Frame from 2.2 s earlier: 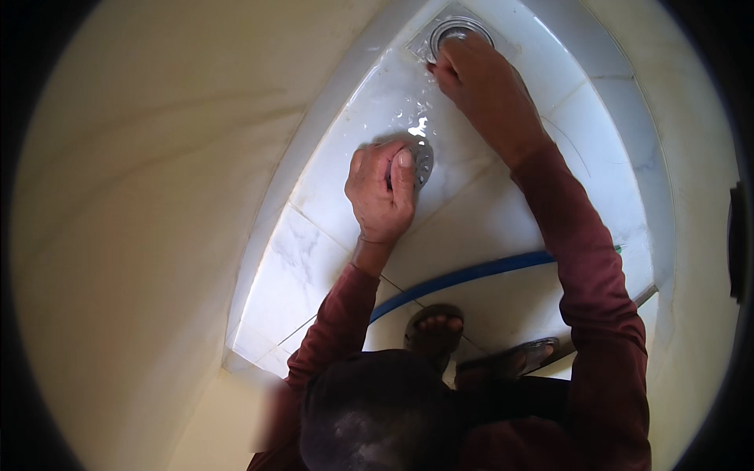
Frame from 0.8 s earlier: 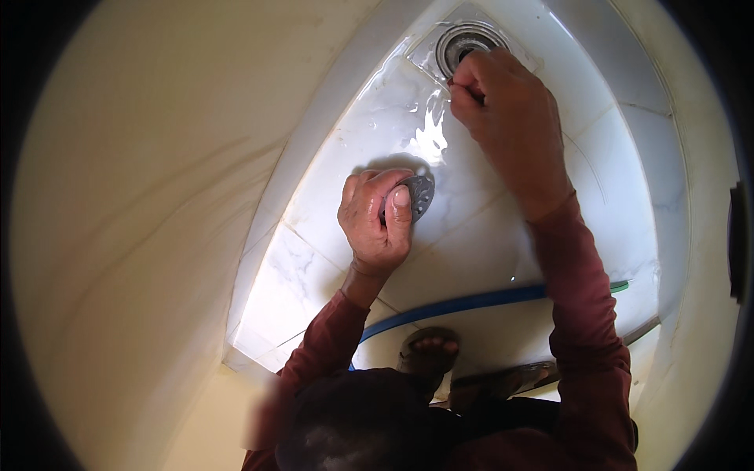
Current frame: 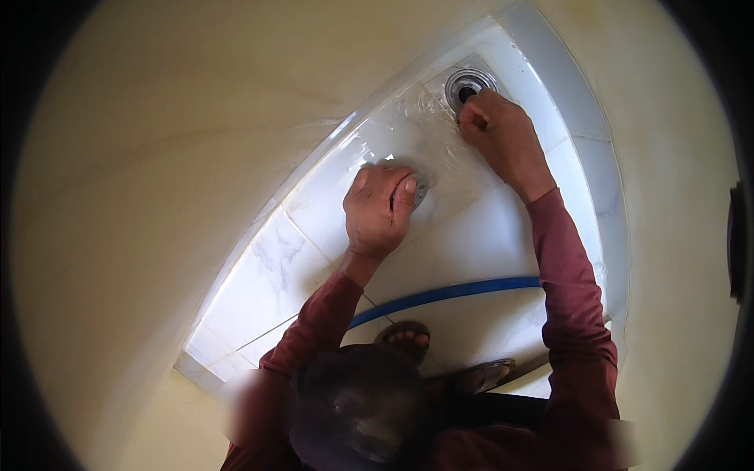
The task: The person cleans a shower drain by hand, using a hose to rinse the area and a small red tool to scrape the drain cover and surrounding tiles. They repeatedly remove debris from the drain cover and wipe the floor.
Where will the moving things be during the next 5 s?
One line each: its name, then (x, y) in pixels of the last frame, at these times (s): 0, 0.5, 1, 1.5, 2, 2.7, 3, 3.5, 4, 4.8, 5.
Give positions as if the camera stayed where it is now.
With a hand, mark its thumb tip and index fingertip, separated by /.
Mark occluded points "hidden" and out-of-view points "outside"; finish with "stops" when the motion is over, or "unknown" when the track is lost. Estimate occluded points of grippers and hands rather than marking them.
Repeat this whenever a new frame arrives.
small red scraping tool: (459, 120) (443, 107) (452, 113) (461, 118) (469, 123) (466, 117) (461, 123) (477, 109) hidden hidden hidden
right hand: (462, 114)/(467, 114) (456, 108)/(459, 105) (459, 107)/(463, 106) (469, 118)/(471, 115) (476, 123)/(477, 119) (453, 96)/(459, 95) (457, 103)/(459, 101) (460, 57)/(462, 58) (497, 57)/(497, 56) (482, 51)/(486, 51) (477, 51)/(481, 51)

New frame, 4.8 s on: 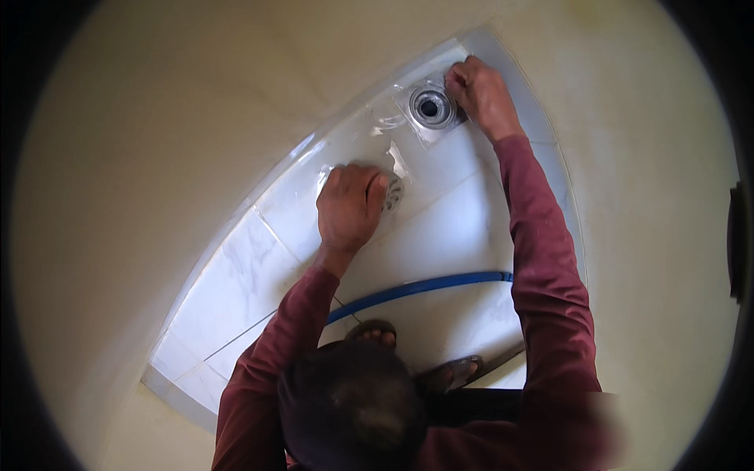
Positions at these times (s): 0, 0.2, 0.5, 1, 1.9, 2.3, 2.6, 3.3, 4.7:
right hand: (446, 68)/(449, 68) (440, 69)/(445, 68) (443, 67)/(445, 68) (438, 63)/(441, 62) (440, 73)/(438, 71) (436, 74)/(427, 67) (428, 68)/(423, 64) (429, 71)/(424, 66) (464, 112)/(459, 106)

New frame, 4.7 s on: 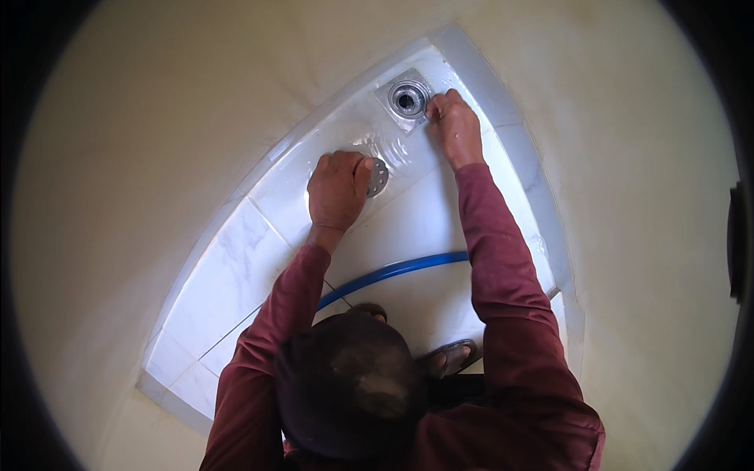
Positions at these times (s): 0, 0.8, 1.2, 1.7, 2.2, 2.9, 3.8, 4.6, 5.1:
round perforated metal drain cover: (376, 177) (376, 176) (379, 174) (376, 175) (376, 174) (378, 174) (378, 173) (368, 149) (402, 93)
left hand: (369, 158)/(360, 157) (372, 162)/(362, 161) (373, 161)/(363, 160) (372, 163)/(363, 162) (372, 162)/(363, 159) (372, 163)/(362, 162) (372, 167)/(366, 150) (377, 153)/(365, 124) (400, 96)/(399, 69)
right hand: (442, 111)/(437, 106) (439, 106)/(439, 106) (412, 112)/(409, 111) (441, 107)/(435, 103) (434, 123)/(430, 115) (429, 81)/(429, 77) (425, 70)/(423, 59) (534, 275)/(539, 274) (498, 274)/(513, 272)

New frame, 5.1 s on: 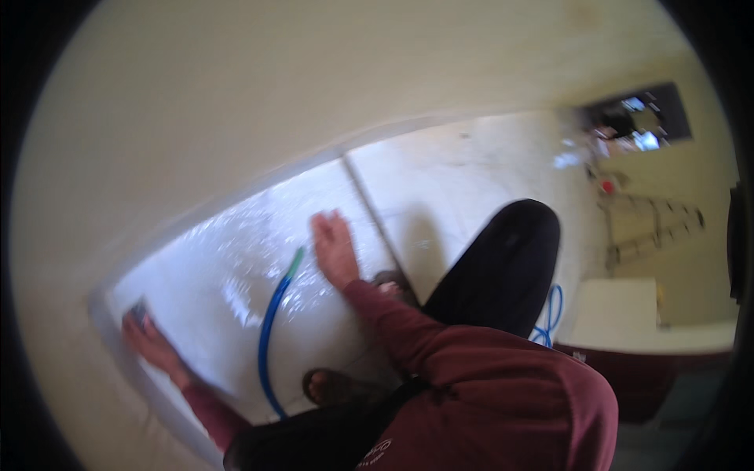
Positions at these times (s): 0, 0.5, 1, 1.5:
left hand: (143, 312)/(124, 308) (156, 325)/(126, 330) (180, 316)/(150, 320) (198, 328)/(168, 325)
right hand: (316, 238)/(320, 218) (324, 239)/(319, 218) (325, 236)/(321, 217) (301, 226)/(307, 202)

